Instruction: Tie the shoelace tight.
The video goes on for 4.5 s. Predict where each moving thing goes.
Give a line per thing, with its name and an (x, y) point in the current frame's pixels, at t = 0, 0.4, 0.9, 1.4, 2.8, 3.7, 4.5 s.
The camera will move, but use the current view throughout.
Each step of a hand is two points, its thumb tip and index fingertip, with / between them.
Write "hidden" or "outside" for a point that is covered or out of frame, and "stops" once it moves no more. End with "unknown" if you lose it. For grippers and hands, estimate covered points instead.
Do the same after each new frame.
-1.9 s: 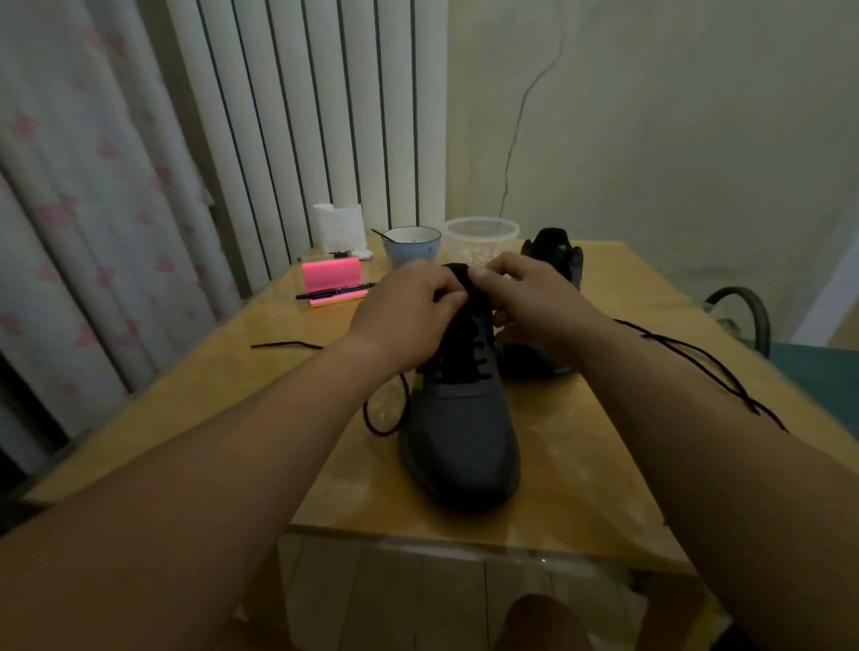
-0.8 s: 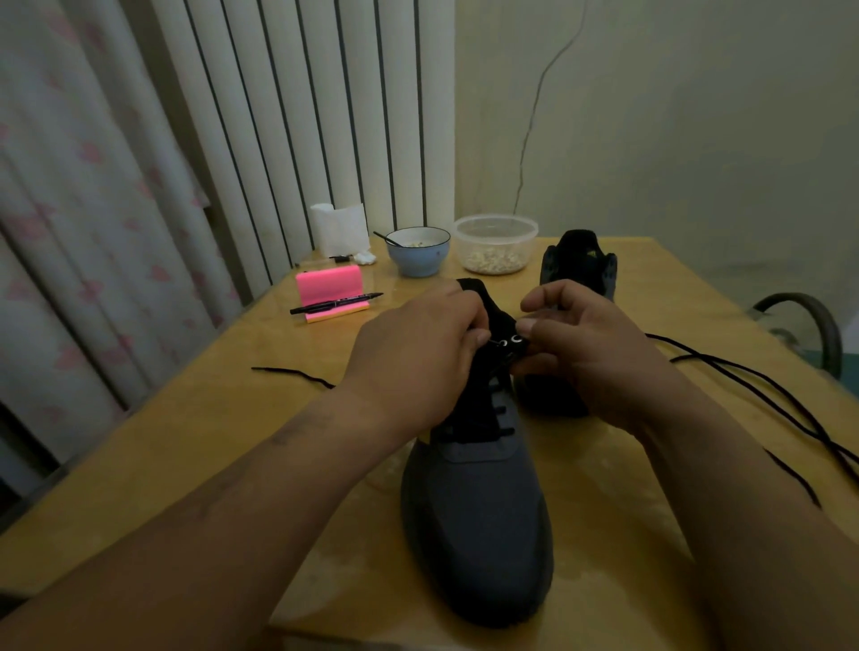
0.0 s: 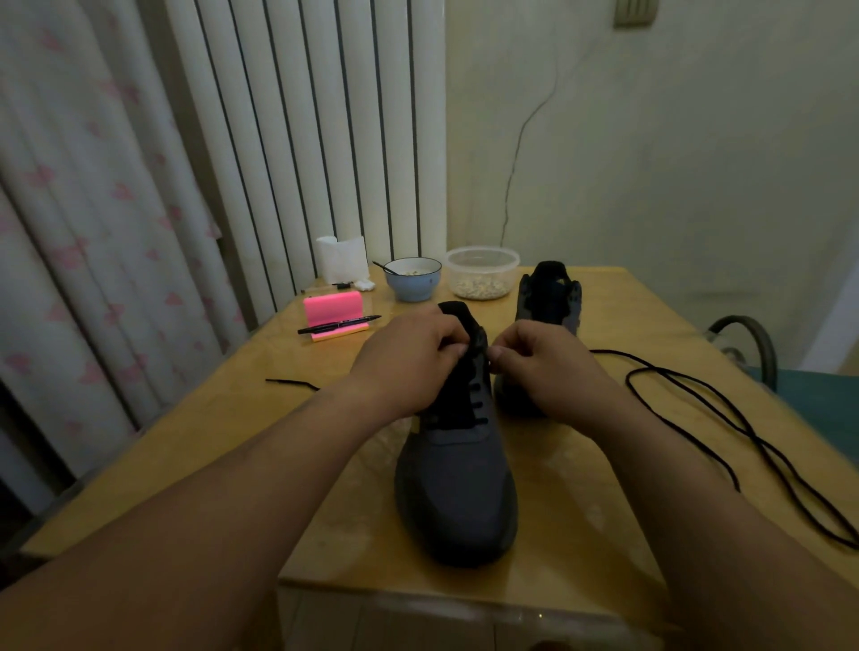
dark gray sneaker: (456, 440) (446, 433) (444, 432) (452, 430) (442, 435) (442, 435) (437, 443)
black shoelace: (459, 392) (457, 386) (462, 371) (480, 351) (443, 379) (445, 376) (443, 391)
left hand: (462, 339)/(468, 340) (463, 337)/(473, 336) (405, 331)/(411, 317) (461, 397)/(400, 349) (421, 214)/(439, 222) (422, 241)/(423, 242) (407, 350)/(418, 364)
right hand: (490, 344)/(490, 350) (490, 340)/(495, 348) (542, 325)/(546, 349) (619, 301)/(621, 310) (442, 264)/(446, 254) (433, 257)/(423, 260) (427, 324)/(427, 329)

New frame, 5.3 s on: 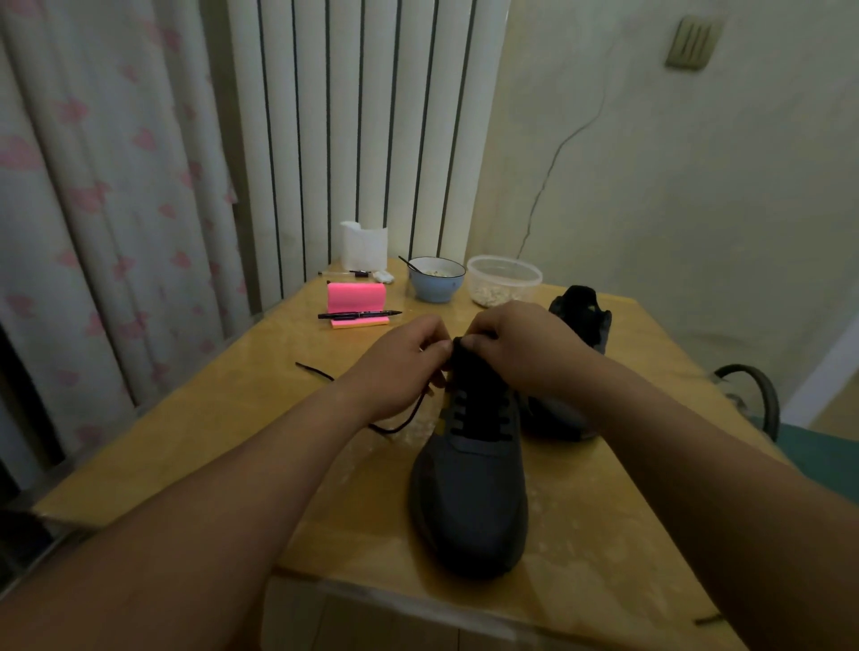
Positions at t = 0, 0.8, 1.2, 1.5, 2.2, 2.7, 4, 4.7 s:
black shoelace: (478, 396) (389, 369) (470, 331) (487, 347) (496, 395) (495, 401) (487, 413) (492, 408)
left hand: (444, 339)/(445, 352) (372, 325)/(372, 337) (418, 220)/(435, 247) (474, 286)/(467, 319) (512, 284)/(511, 295) (504, 329)/(507, 336) (512, 353)/(509, 359) (507, 343)/(508, 354)
right hand: (463, 336)/(462, 340) (405, 400)/(403, 392) (449, 182)/(439, 225) (558, 238)/(537, 284) (507, 293)/(501, 298) (521, 338)/(517, 345) (531, 366)/(528, 351) (525, 353)/(523, 359)

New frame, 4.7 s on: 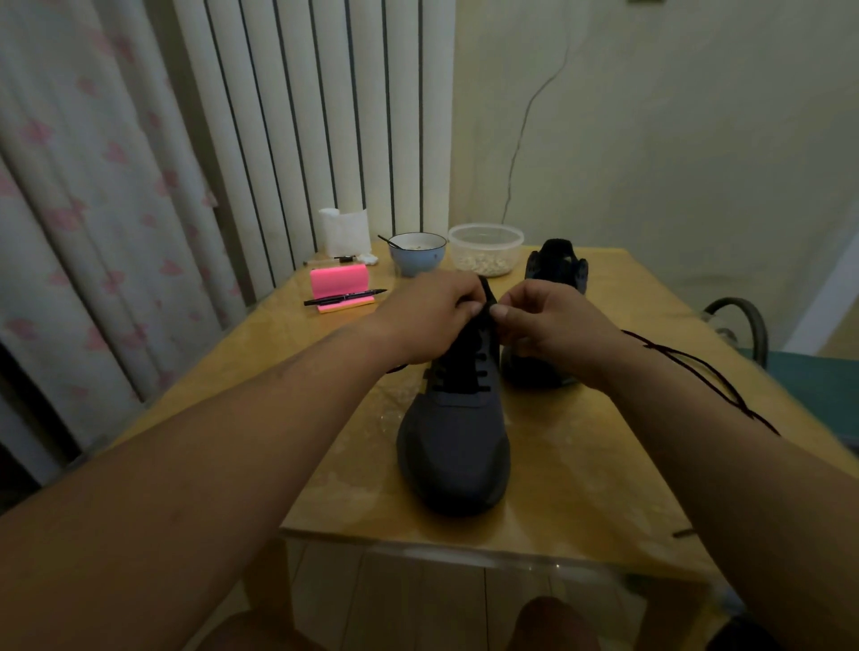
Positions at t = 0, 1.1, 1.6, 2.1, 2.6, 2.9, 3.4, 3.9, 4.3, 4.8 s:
dark gray sneaker: (458, 403) (460, 394) (460, 394) (458, 396) (464, 389) (451, 359) (423, 309) (430, 298) stops
dark gray sneaker: (550, 289) (550, 289) (550, 289) (550, 289) (550, 289) (550, 289) (550, 289) (506, 254) (552, 288) (595, 393)
black shoelace: (460, 360) (466, 341) (464, 342) (468, 357) (425, 278) stops
left hand: (477, 300)/(480, 311) (432, 314)/(430, 323) (421, 290)/(419, 307) (457, 335)/(443, 344) (455, 365)/(442, 366) (440, 345)/(445, 342) (410, 294)/(417, 291) (408, 271)/(392, 259) (484, 321)/(480, 297) (499, 390)/(509, 371)
right hand: (495, 307)/(495, 314) (568, 290)/(557, 298) (507, 298)/(509, 299) (476, 318)/(492, 326) (460, 379)/(484, 371) (448, 347)/(452, 351) (417, 313)/(444, 306) (460, 344)/(473, 316) (527, 371)/(495, 325) (580, 460)/(562, 417)

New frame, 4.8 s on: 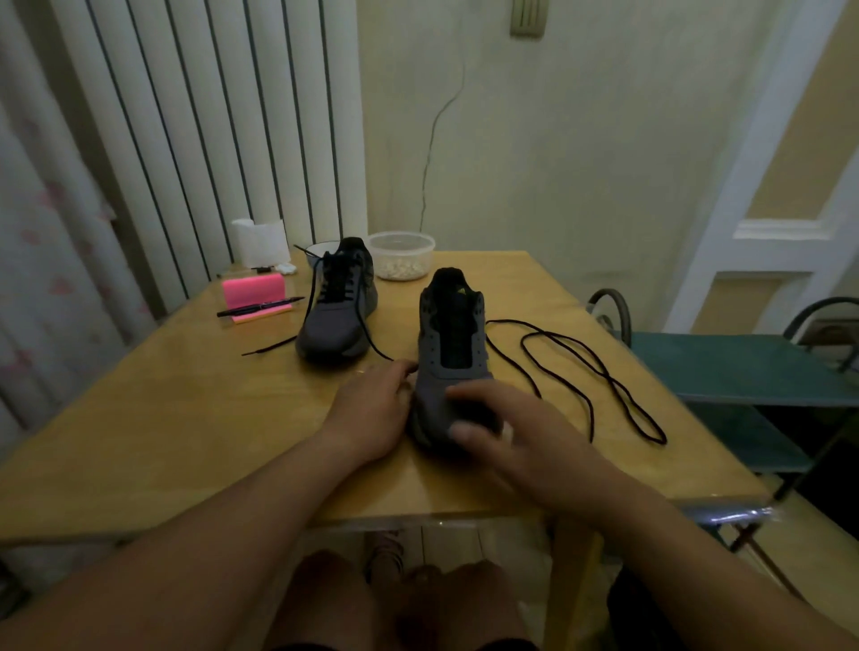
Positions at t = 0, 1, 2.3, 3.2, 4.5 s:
black shoelace: (577, 369) (569, 421) (552, 396) (548, 388) (502, 409)
left hand: (406, 379)/(417, 363) (442, 317)/(436, 331) (400, 356)/(408, 362) (410, 361)/(412, 370) (428, 366)/(416, 367)
right hand: (462, 426)/(448, 392) (510, 313)/(500, 302) (462, 348)/(451, 344) (448, 361)/(432, 348) (436, 356)/(430, 364)

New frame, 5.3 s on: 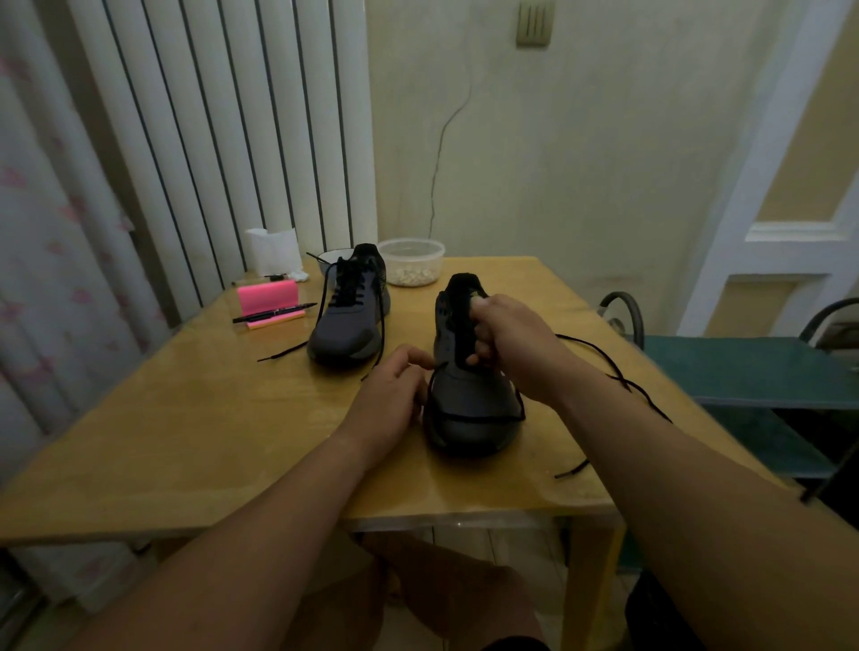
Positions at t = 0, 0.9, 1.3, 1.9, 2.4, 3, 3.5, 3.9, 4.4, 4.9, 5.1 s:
dark gray sneaker: (470, 369) (484, 372) stops
black shoelace: (523, 409) (540, 418) (574, 373) (566, 383) (554, 399) (535, 384) (544, 384) (510, 385) (382, 385) (453, 276) (570, 378)
left hand: (425, 367)/(437, 367) (491, 394)/(471, 321) (488, 391)/(468, 323) (476, 387)/(477, 340) (491, 396)/(450, 333) (492, 400)/(461, 323) (458, 314)/(412, 247) (338, 350)/(338, 337) (503, 385)/(496, 369) (501, 312)/(453, 261) (480, 333)/(479, 251)
right hand: (477, 305)/(471, 319) (502, 368)/(500, 365) (567, 313)/(568, 316) (534, 317)/(532, 319) (474, 343)/(469, 335) (491, 319)/(486, 327) (425, 289)/(446, 299) (493, 290)/(500, 288) (504, 369)/(513, 374) (478, 331)/(487, 350) (478, 337)/(488, 351)

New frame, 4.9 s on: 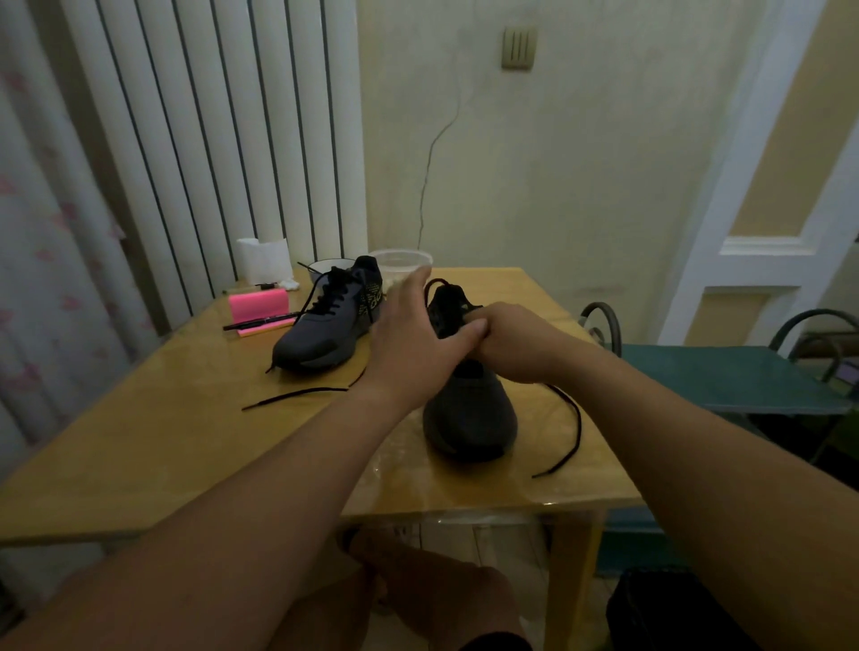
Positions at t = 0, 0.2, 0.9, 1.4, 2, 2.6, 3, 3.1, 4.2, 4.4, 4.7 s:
black shoelace: (438, 287) (546, 383) (520, 383) (427, 395) (417, 382) (426, 368) (451, 412) (460, 408) (453, 421) stops
left hand: (481, 321)/(437, 273) (462, 341)/(461, 264) (449, 346)/(448, 320) (437, 338)/(428, 317) (413, 346)/(404, 333) (418, 373)/(395, 390) (449, 355)/(466, 346) (456, 356)/(471, 347) (481, 364)/(486, 360) (482, 365)/(489, 361) (484, 372)/(486, 375)
right hand: (461, 339)/(469, 357) (461, 344)/(471, 358) (453, 331)/(457, 346) (465, 318)/(469, 334) (475, 327)/(477, 341) (523, 328)/(499, 316) (529, 334)/(510, 345) (527, 346)/(509, 356) (501, 366)/(505, 377) (498, 370)/(503, 382) (494, 373)/(499, 385)

